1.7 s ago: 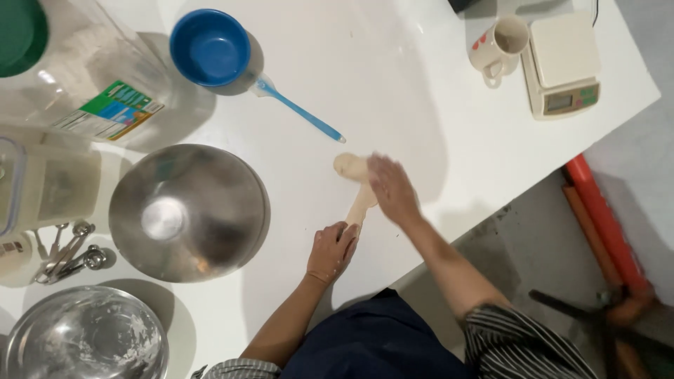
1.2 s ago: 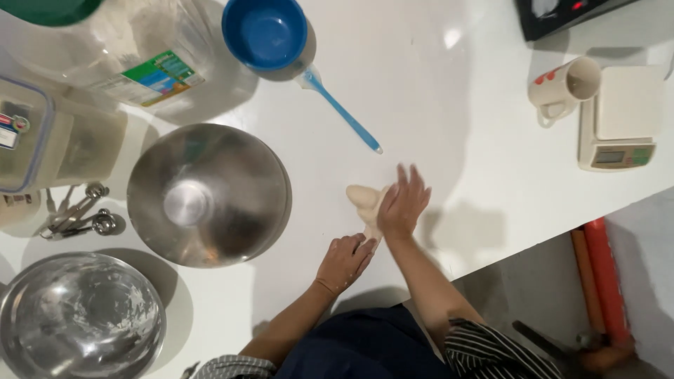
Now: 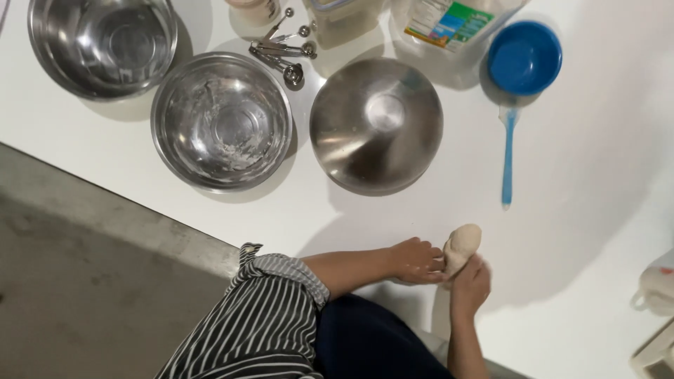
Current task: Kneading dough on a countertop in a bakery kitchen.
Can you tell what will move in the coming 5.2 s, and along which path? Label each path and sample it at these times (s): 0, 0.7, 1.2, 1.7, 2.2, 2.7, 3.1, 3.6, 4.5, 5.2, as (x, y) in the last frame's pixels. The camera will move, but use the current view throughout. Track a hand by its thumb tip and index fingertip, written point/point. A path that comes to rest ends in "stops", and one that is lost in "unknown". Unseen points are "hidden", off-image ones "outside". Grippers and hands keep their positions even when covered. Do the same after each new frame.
piece of pale dough: (460, 248) (504, 241) (467, 245) (451, 255) (401, 280) (507, 252) (500, 253) (500, 253) (482, 269) (479, 262)
blue silicone spatula: (509, 155) (509, 155) (509, 155) (509, 155) (509, 155) (509, 155) (509, 155) (509, 155) (515, 130) (469, 119)
left hand: (438, 279)/(440, 271) (426, 283)/(445, 274) (425, 249)/(429, 250) (457, 260)/(475, 243) (400, 285)/(437, 264) (488, 252)/(510, 215) (470, 213)/(484, 194) (469, 213)/(484, 194) (491, 183)/(510, 162) (573, 142)/(572, 138)
right hand: (477, 253)/(477, 254) (594, 213)/(619, 214) (457, 234)/(489, 226) (469, 280)/(468, 274) (435, 268)/(433, 264) (593, 273)/(613, 268) (638, 239)/(673, 240) (548, 236)/(552, 215) (506, 285)/(510, 273) (493, 245)/(511, 243)

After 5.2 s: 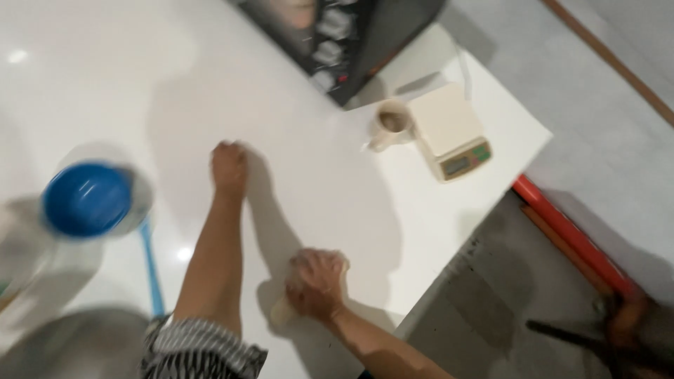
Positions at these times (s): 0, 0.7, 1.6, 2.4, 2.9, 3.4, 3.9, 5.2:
piece of pale dough: (305, 293) hidden (314, 285) (297, 284) (305, 242) (320, 278) (299, 233) (300, 275)
left hand: (237, 155)/(236, 152) (400, 238)/(397, 234) (306, 264)/(309, 266) (284, 245)/(279, 230) (290, 200)/(288, 205) (308, 251)/(304, 249) (284, 194)/(278, 184) (278, 255)/(281, 250)
right hand: (287, 282)/(292, 262) (283, 268)/(288, 245) (330, 269)/(329, 269) (298, 244)/(298, 226) (289, 174)/(302, 152) (329, 254)/(327, 240) (307, 198)/(306, 181) (318, 250)/(314, 238)

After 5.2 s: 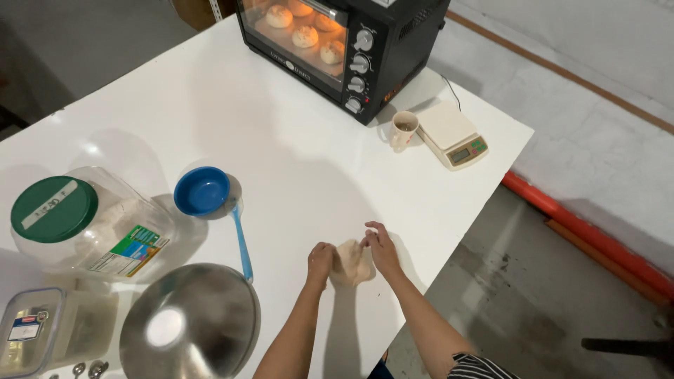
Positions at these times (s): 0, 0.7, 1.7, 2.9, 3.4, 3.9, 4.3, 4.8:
piece of pale dough: (352, 263) hidden (357, 272) (332, 246) (333, 249) (331, 242) stops
left hand: (334, 246)/(335, 245) (337, 267)/(328, 256) (341, 237)/(336, 231) (320, 195)/(306, 196) (346, 229)/(330, 221) (341, 223)/(332, 213) stops
right hand: (367, 230)/(363, 225) (337, 255)/(333, 246) (356, 270)/(350, 263) (323, 216)/(318, 205) (356, 172)/(355, 173) (369, 111)/(360, 112) (364, 112)/(356, 109) (357, 97)/(360, 118)

